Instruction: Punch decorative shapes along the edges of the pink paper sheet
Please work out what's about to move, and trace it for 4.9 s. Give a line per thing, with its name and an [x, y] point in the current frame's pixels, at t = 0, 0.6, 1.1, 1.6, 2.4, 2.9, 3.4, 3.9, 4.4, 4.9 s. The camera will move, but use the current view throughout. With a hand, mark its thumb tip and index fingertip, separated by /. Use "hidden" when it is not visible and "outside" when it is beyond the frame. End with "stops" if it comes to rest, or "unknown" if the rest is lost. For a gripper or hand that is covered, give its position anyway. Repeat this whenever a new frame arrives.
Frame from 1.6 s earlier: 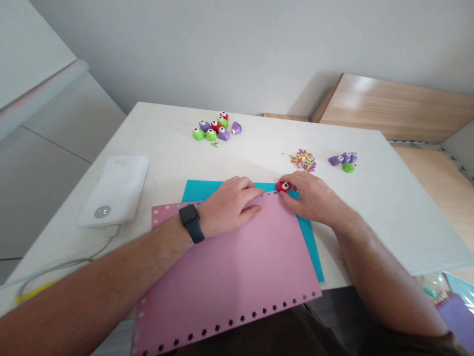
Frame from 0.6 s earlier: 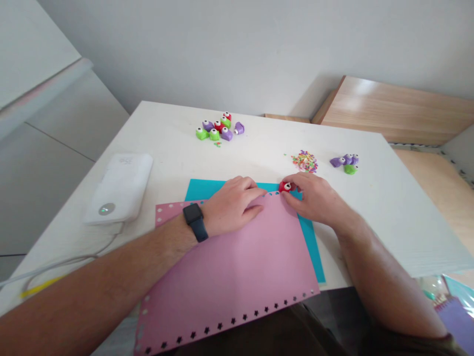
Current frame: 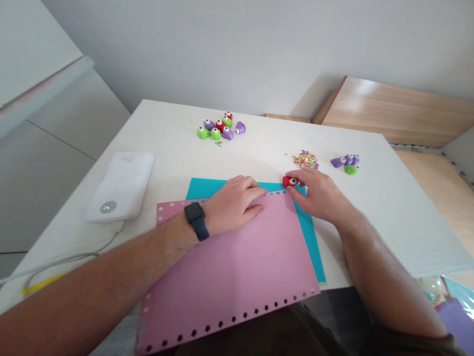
left hand: [262, 206]/[268, 196] [262, 206]/[265, 199] [264, 201]/[266, 203] [264, 200]/[266, 203] [265, 202]/[265, 202] [274, 205]/[275, 202] [275, 207]/[272, 208] stops
right hand: [292, 187]/[285, 181] [294, 186]/[289, 181] [296, 190]/[289, 187] [290, 201]/[290, 206] [289, 206]/[291, 208] [284, 206]/[288, 211] [282, 206]/[287, 211] [281, 206]/[287, 212] [281, 208]/[285, 213] [283, 205]/[288, 209]

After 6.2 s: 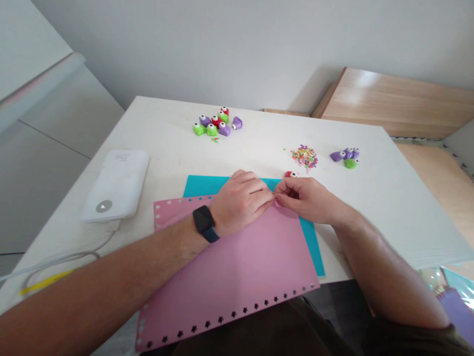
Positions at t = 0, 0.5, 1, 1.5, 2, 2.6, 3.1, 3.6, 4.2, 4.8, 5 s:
pink paper sheet with punched edges: [227, 258] [227, 259] [227, 259] [227, 260] [227, 261] [211, 269] [210, 268] [210, 268] [211, 267] [213, 263] [213, 264]
red craft punch: [290, 175] [290, 175] [290, 175] [290, 175] [290, 175] [294, 175] [291, 175] [268, 192] [297, 162] [301, 160] [302, 158]
left hand: [274, 199]/[269, 201] [274, 202]/[268, 204] [273, 200]/[272, 202] [258, 200]/[268, 201] [252, 202]/[261, 204] [246, 196]/[248, 207] [248, 200]/[250, 210] [245, 200]/[251, 209] [243, 198]/[253, 204] [242, 197]/[255, 198] [246, 196]/[257, 197]
right hand: [277, 199]/[279, 203] [279, 200]/[280, 203] [282, 191]/[283, 196] [283, 191]/[276, 194] [281, 191]/[276, 188] [291, 177]/[284, 169] [288, 180]/[284, 172] [269, 199]/[263, 187] [291, 164]/[293, 158] [296, 160]/[298, 158] [297, 160]/[298, 156]

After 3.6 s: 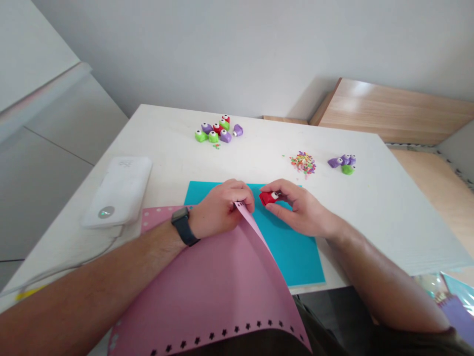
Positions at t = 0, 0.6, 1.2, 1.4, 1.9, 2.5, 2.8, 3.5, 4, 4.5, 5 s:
pink paper sheet with punched edges: [211, 274] [212, 273] [214, 270] [214, 270] [215, 270] [214, 258] stops
red craft punch: [269, 198] [296, 169] [300, 167] [301, 165] [293, 173] [287, 182] [285, 185] [283, 190] stops
left hand: [246, 205]/[252, 215] [243, 204]/[254, 210] [243, 202]/[255, 203] [247, 202]/[257, 203] [254, 202]/[257, 203] [248, 191]/[251, 193] stops
right hand: [270, 205]/[263, 193] [290, 170]/[292, 164] [295, 167]/[297, 164] [296, 166]/[297, 162] [290, 171]/[288, 170] [285, 179]/[280, 177] [278, 187]/[277, 182] [282, 196]/[275, 188] [282, 191]/[279, 187] stops

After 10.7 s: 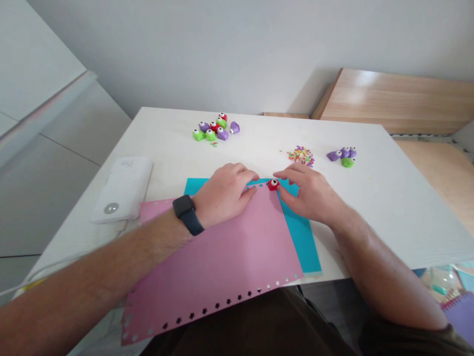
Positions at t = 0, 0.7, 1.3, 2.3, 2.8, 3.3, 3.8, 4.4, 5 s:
left hand: [255, 188]/[258, 183] [266, 190]/[277, 182] [260, 192]/[278, 184] [258, 191]/[271, 174] [258, 190]/[269, 177] [258, 190]/[270, 181] [259, 190]/[270, 182] [259, 190]/[269, 185] [260, 191]/[271, 188]
right hand: [282, 188]/[273, 178] [281, 191]/[271, 192] [281, 191]/[272, 194] [278, 186]/[271, 176] [279, 186]/[272, 182] [280, 184]/[271, 180] [282, 184]/[274, 179] [282, 187]/[276, 184] [285, 190]/[276, 187]

